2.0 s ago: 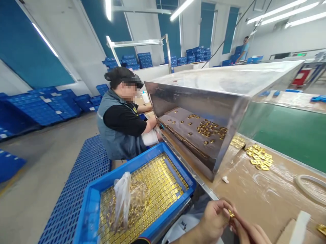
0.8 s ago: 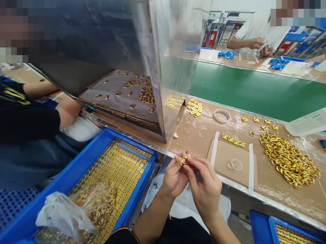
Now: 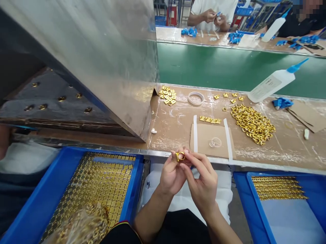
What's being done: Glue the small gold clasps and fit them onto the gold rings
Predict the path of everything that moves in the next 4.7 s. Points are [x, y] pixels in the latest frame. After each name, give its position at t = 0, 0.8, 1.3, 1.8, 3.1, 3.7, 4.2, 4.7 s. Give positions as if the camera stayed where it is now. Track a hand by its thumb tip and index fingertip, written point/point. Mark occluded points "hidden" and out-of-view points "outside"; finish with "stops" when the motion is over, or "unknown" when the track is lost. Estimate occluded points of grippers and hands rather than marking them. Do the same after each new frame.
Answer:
gold ring with square clasp: [180, 157] [178, 155] [180, 155] [179, 151] [177, 154] [173, 150] [176, 151] [177, 154]
left hand: [179, 146]/[181, 158] [176, 148]/[180, 158] [178, 147]/[181, 158] [178, 140]/[181, 153] [174, 140]/[177, 155] [168, 142]/[172, 151] [173, 143]/[176, 152] [171, 148]/[177, 154]
right hand: [184, 161]/[183, 152] [180, 160]/[179, 154] [181, 161]/[182, 153] [183, 155]/[182, 150] [182, 157]/[179, 153] [179, 154]/[176, 150] [181, 154]/[178, 154] [183, 157]/[179, 158]

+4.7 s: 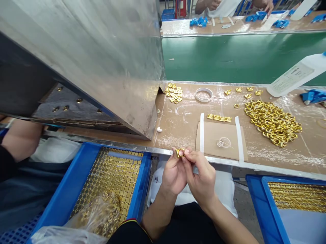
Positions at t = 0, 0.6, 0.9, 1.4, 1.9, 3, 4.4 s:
gold ring with square clasp: [180, 153] [182, 155] [182, 156] [181, 159] [182, 162] [180, 151] [197, 167]
left hand: [175, 147]/[179, 154] [181, 145]/[185, 155] [182, 144]/[182, 159] [176, 152]/[181, 166] [178, 159]/[182, 170] [179, 139]/[180, 152] [194, 180]/[193, 158]
right hand: [186, 157]/[181, 158] [188, 160]/[184, 158] [187, 160]/[183, 159] [187, 162]/[183, 160] [189, 162]/[184, 160] [186, 157]/[185, 153] [201, 168]/[204, 157]

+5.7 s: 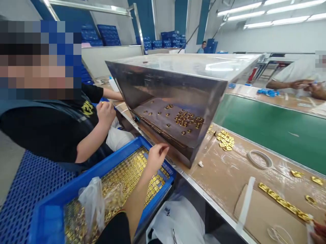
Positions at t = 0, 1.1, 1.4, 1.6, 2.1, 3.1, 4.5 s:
small square gold clasp: hidden hidden hidden [160, 186] outside outside [270, 239]
thin glue applicator stick: [275, 234] [275, 234] [275, 234] [275, 234] [275, 234] [286, 242] [292, 240]
left hand: [167, 147]/[169, 148] [166, 182]/[165, 177] unknown

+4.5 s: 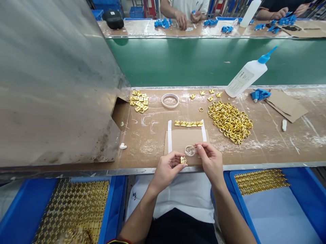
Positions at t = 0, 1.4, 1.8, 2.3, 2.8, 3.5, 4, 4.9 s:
thin glue applicator stick: [194, 147] [192, 160] [191, 159] [191, 160] [191, 160] [191, 161] [191, 161] [193, 148]
right hand: [197, 144]/[193, 146] [198, 160]/[193, 159] [196, 160]/[193, 159] [196, 161]/[193, 160] [196, 161]/[193, 159] [195, 162]/[192, 160] [195, 162]/[192, 161] [197, 147]/[193, 149]

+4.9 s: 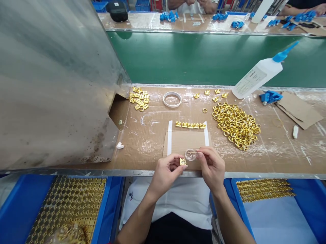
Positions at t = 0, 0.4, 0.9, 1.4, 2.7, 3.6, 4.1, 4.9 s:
thin glue applicator stick: [195, 152] [196, 151] [193, 160] [192, 160] [191, 163] stops
right hand: [199, 152]/[194, 153] [202, 150]/[197, 151] [201, 160]/[196, 159] [196, 161]/[191, 160] [195, 163]/[191, 162] [196, 165]/[191, 163] stops

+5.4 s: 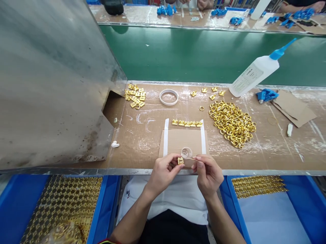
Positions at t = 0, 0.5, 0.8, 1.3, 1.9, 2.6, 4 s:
right hand: [198, 161]/[194, 159] [192, 153]/[187, 153] [195, 153]/[191, 153] [201, 160]/[197, 159] [192, 164]/[188, 162] [192, 164]/[187, 162] [192, 153]/[187, 153]

